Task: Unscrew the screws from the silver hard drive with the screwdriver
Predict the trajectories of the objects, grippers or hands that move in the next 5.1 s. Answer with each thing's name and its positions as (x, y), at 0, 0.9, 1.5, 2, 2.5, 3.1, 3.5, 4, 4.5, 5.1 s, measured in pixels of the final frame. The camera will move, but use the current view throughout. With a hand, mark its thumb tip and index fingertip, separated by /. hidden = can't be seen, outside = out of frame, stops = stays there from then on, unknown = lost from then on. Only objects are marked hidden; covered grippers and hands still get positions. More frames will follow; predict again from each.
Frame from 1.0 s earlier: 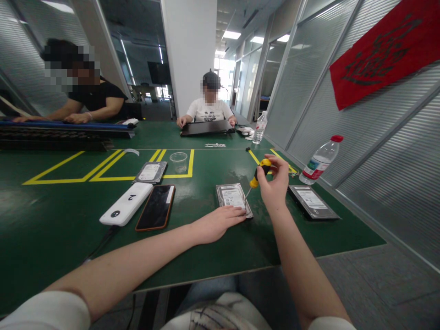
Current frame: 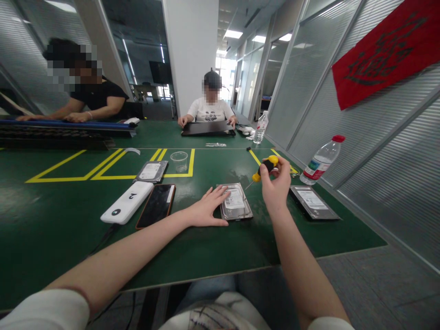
yellow and black screwdriver: (260, 173) (235, 194) (236, 194) (233, 192) (230, 193) (229, 193) (233, 195) (232, 194) stops
right hand: (262, 166)/(271, 159) (234, 190)/(239, 174) (235, 190)/(240, 174) (240, 185)/(239, 167) (237, 188)/(232, 176) (233, 186)/(232, 176) (236, 185)/(234, 176) (237, 184)/(239, 175) (236, 182)/(237, 170) (236, 184)/(231, 175)

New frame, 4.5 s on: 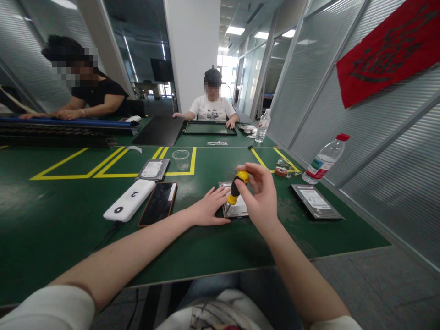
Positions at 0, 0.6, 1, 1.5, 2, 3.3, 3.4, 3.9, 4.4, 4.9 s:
yellow and black screwdriver: (234, 193) (232, 192) (232, 194) (233, 194) (232, 193) (273, 192) stops
right hand: (238, 181)/(240, 169) (238, 183)/(233, 174) (235, 186)/(239, 169) (232, 188)/(238, 171) (235, 186)/(233, 171) (278, 180)/(281, 168) (285, 180)/(285, 173) (283, 178)/(281, 171) (275, 179)/(278, 172) (283, 178)/(284, 173)

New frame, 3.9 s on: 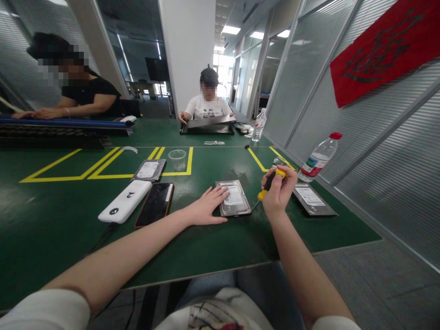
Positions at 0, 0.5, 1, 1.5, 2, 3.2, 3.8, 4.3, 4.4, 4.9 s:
right hand: (277, 176)/(276, 169) (270, 177)/(273, 171) (278, 176)/(279, 171) (271, 169)/(266, 165) (270, 171)/(263, 169) (265, 171)/(259, 168) (275, 170)/(266, 163) (274, 172)/(266, 164) (269, 174)/(270, 166) (272, 172)/(270, 166)

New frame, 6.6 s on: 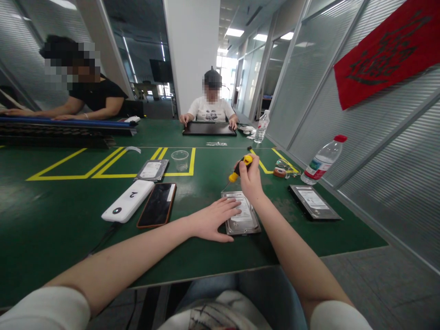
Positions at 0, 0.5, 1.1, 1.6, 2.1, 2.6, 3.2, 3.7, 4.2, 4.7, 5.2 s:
yellow and black screwdriver: (236, 173) (233, 173) (229, 173) (234, 170) (242, 165) (242, 166) stops
left hand: (233, 244)/(243, 213) (233, 244)/(243, 213) (233, 244)/(242, 213) (233, 245)/(244, 214) (216, 188)/(217, 188) (219, 188)/(218, 190) (223, 192)/(219, 194) stops
right hand: (241, 162)/(243, 159) (237, 163)/(238, 156) (231, 168)/(228, 153) (238, 164)/(238, 149) (248, 158)/(251, 143) (248, 159)/(251, 144) (245, 160)/(249, 145) stops

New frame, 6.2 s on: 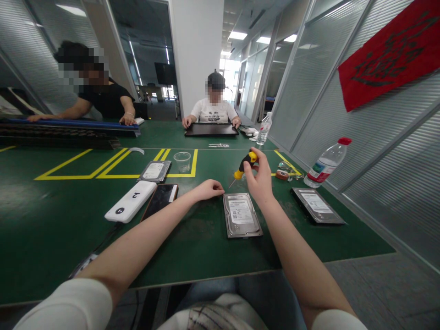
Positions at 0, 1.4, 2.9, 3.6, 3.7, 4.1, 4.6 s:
yellow and black screwdriver: (241, 171) (236, 173) (234, 174) (233, 174) (233, 175) (233, 175) (236, 173)
right hand: (246, 163)/(249, 148) (239, 166)/(241, 152) (237, 167)/(239, 153) (236, 168)/(237, 154) (235, 168)/(236, 154) (234, 169)/(236, 155) (238, 167)/(241, 152)

